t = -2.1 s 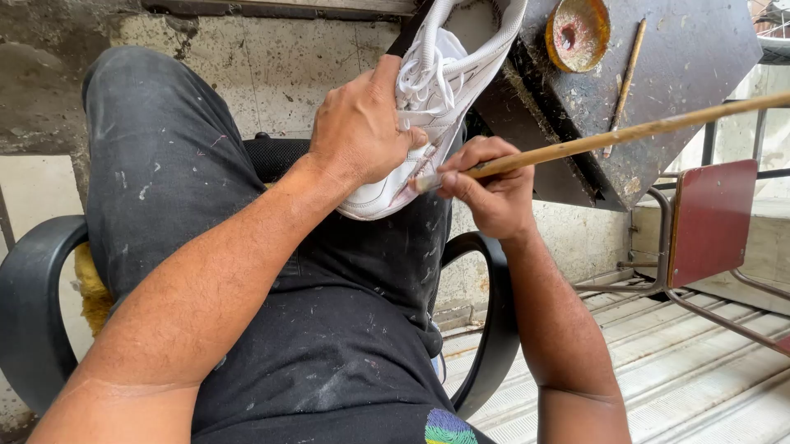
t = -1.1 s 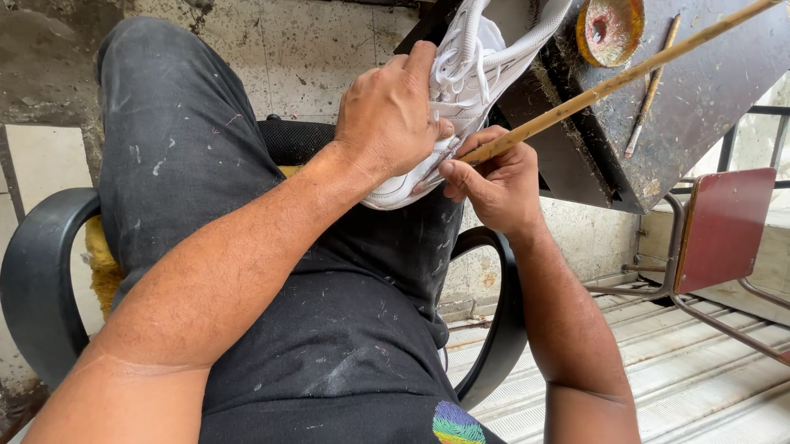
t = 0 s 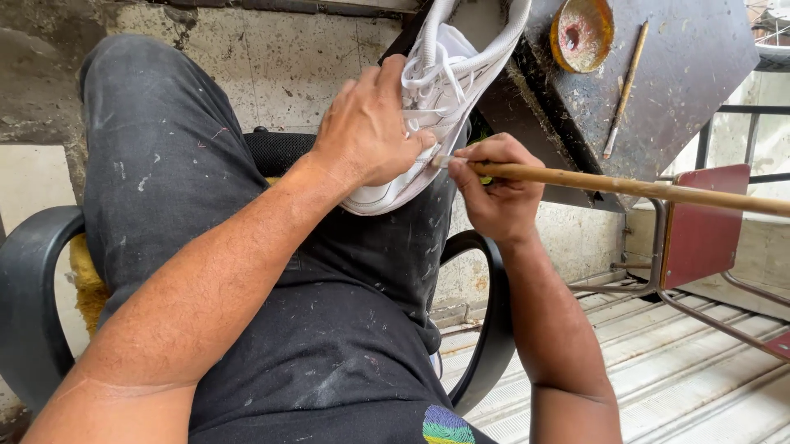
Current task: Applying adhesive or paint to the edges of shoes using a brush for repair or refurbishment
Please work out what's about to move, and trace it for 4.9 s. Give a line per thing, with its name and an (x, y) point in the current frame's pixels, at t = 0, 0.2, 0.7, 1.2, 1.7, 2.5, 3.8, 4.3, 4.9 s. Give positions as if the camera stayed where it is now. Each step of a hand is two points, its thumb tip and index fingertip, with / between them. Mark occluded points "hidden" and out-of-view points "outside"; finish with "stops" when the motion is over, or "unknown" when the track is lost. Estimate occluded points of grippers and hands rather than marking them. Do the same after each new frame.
large long-handled wooden brush: (623, 186) (618, 261) (598, 244) (769, 225) (751, 5) (767, 70) (584, 261) (548, 263) (651, 235)
left hand: (430, 138)/(403, 79) (431, 140)/(387, 86) (424, 131)/(397, 94) (413, 140)/(393, 91) (426, 141)/(391, 88) (430, 140)/(397, 88) (433, 119)/(407, 82) (428, 126)/(408, 83) (432, 115)/(406, 75)
right hand: (452, 160)/(467, 162) (449, 169)/(460, 170) (467, 124)/(476, 129) (617, 121)/(629, 128) (609, 31)/(613, 24) (665, 27)/(665, 35) (479, 144)/(496, 155) (472, 135)/(485, 146) (491, 148)/(504, 157)

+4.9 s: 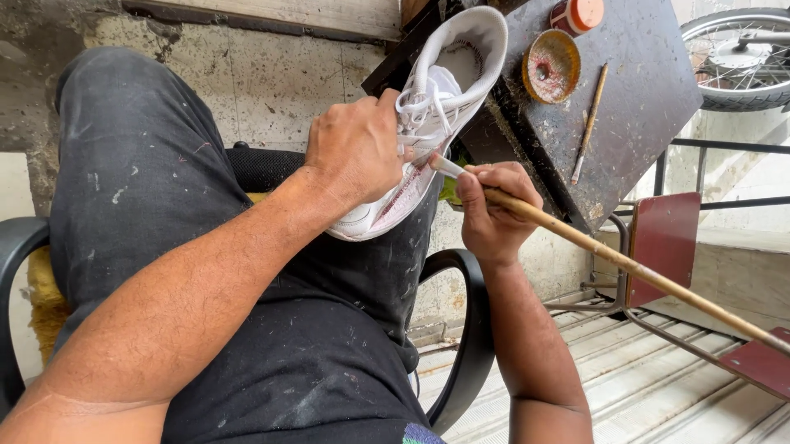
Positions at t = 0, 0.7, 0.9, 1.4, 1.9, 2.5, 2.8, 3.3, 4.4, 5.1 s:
large long-handled wooden brush: (611, 255) (611, 246) (600, 264) (542, 290) (602, 238) (545, 294) (599, 226) (582, 207) (580, 233) (558, 188)
left hand: (412, 138)/(389, 100) (421, 144)/(388, 105) (420, 143)/(388, 102) (402, 149)/(393, 111) (422, 175)/(381, 102) (373, 162)/(366, 135) (376, 158)/(372, 125) (380, 152)/(369, 118) (383, 165)/(373, 115) (397, 169)/(382, 108)
right hand: (467, 171)/(479, 180) (470, 162)/(484, 171) (439, 180)/(457, 191) (456, 161)/(465, 172) (431, 190)/(447, 199) (427, 187)/(436, 195) (422, 186)/(437, 193) (407, 204)/(424, 201) (416, 203)/(435, 211) (410, 209)/(425, 206)

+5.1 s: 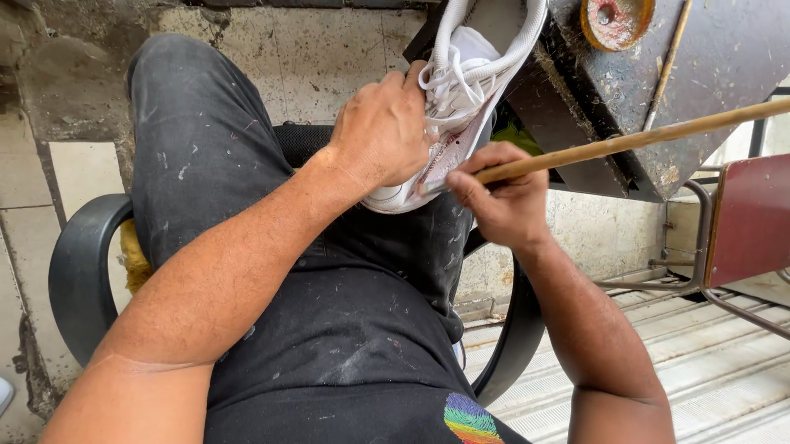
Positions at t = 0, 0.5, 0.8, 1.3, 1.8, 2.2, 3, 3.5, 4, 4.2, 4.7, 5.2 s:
white sneaker: (459, 92) (462, 94) (431, 81) (365, 197) (369, 209) (363, 211) (373, 216) (364, 225) (364, 222) (372, 218) (357, 176) (318, 172)
large long-handled wooden brush: (617, 144) (549, 117) (606, 126) (496, 74) (466, 76) (681, 215) (487, 251) (472, 248) (479, 253) (483, 249) (508, 229) (431, 200)
left hand: (436, 136)/(419, 72) (442, 141)/(423, 71) (435, 124)/(406, 82) (323, 379)/(351, 338) (399, 240)/(380, 151) (394, 210)/(381, 132) (405, 196)/(397, 162) (433, 207)/(422, 178) (431, 197)/(419, 180) (429, 190)/(419, 174) (387, 102)/(386, 85) (375, 133)/(354, 66)
right hand: (449, 176)/(464, 172) (415, 222)/(430, 218) (497, 226)/(490, 197) (452, 215)/(458, 169) (463, 205)/(471, 152) (646, 192)/(628, 146) (440, 203)/(469, 189) (433, 201)/(457, 198) (442, 210)/(484, 186) (449, 199)/(484, 181) (476, 142)/(489, 118) (395, 133)/(427, 95)

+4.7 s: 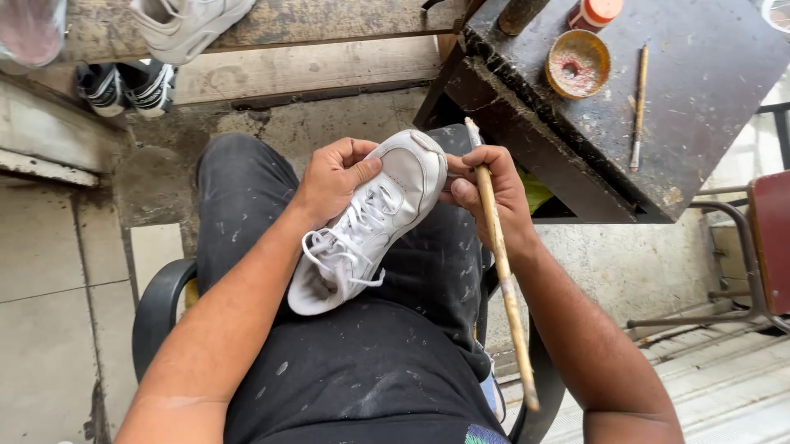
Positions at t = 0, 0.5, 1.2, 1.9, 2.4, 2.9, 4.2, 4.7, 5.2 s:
white sneaker: (368, 222) (340, 220) (325, 200) (322, 76) (324, 33) (320, 24) stops
large long-handled wooden brush: (500, 253) (439, 233) (419, 242) (495, 244) (472, 217) (454, 196) hidden hidden hidden
left hand: (387, 162)/(386, 150) (378, 186)/(359, 139) (298, 214)/(328, 174) (327, 50)/(292, 63) outside (307, 117)/(296, 106) outside unknown
right hand: (460, 183)/(469, 163) (395, 185)/(416, 152) (364, 190)/(372, 178) (454, 220)/(455, 199) unknown

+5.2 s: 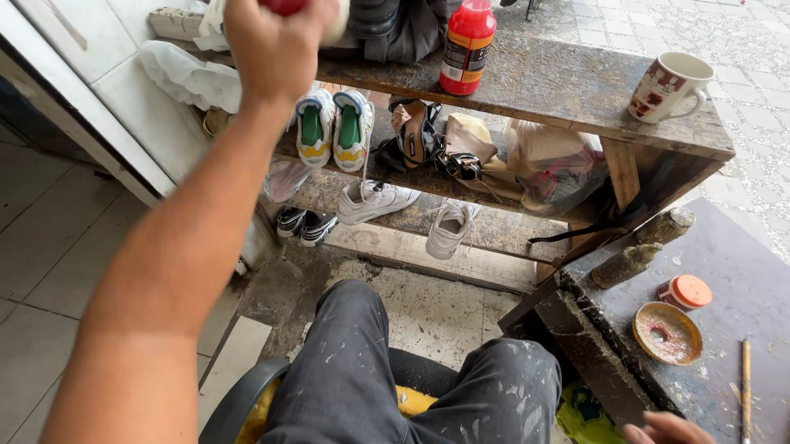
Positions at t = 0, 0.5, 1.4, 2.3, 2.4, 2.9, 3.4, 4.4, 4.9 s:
yellow glue bowl: (667, 333) (667, 333) (667, 333) (667, 333) (667, 333) (667, 333) (699, 346) (754, 327) (754, 327)
red loafer: hidden (470, 357) (436, 410) (442, 419) (442, 418) (397, 397) (408, 435) outside outside
small plastic jar: (673, 294) (673, 294) (673, 294) (673, 294) (673, 294) (673, 294) (673, 294) (664, 331) (655, 342)
orange jar lid: (691, 291) (691, 291) (691, 291) (691, 291) (691, 291) (691, 291) (691, 291) (682, 322) (674, 329)

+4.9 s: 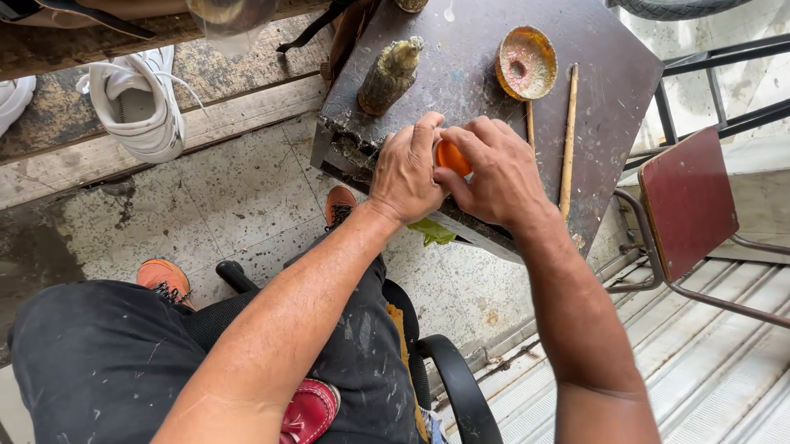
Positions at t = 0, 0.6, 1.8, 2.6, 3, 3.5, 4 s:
small thin wooden brush: (531, 126) (531, 126) (531, 126) (531, 126) (546, 323) (376, 337) (278, 288)
red loafer: (306, 413) (306, 413) (306, 413) (306, 413) outside outside outside
small plastic jar: (442, 160) (366, 283) (203, 317) (200, 340) (187, 345) stops
orange jar lid: (453, 157) (362, 309) (458, 210) (449, 224) stops
left hand: (451, 168)/(443, 123) (389, 292)/(361, 226) (192, 346)/(209, 303) (211, 386)/(192, 337) outside/(256, 419) outside outside
right hand: (442, 171)/(444, 138) (376, 314)/(358, 293) (444, 192)/(464, 180) (545, 214)/(550, 191) (519, 354)/(541, 350) outside (210, 358)/(191, 365)

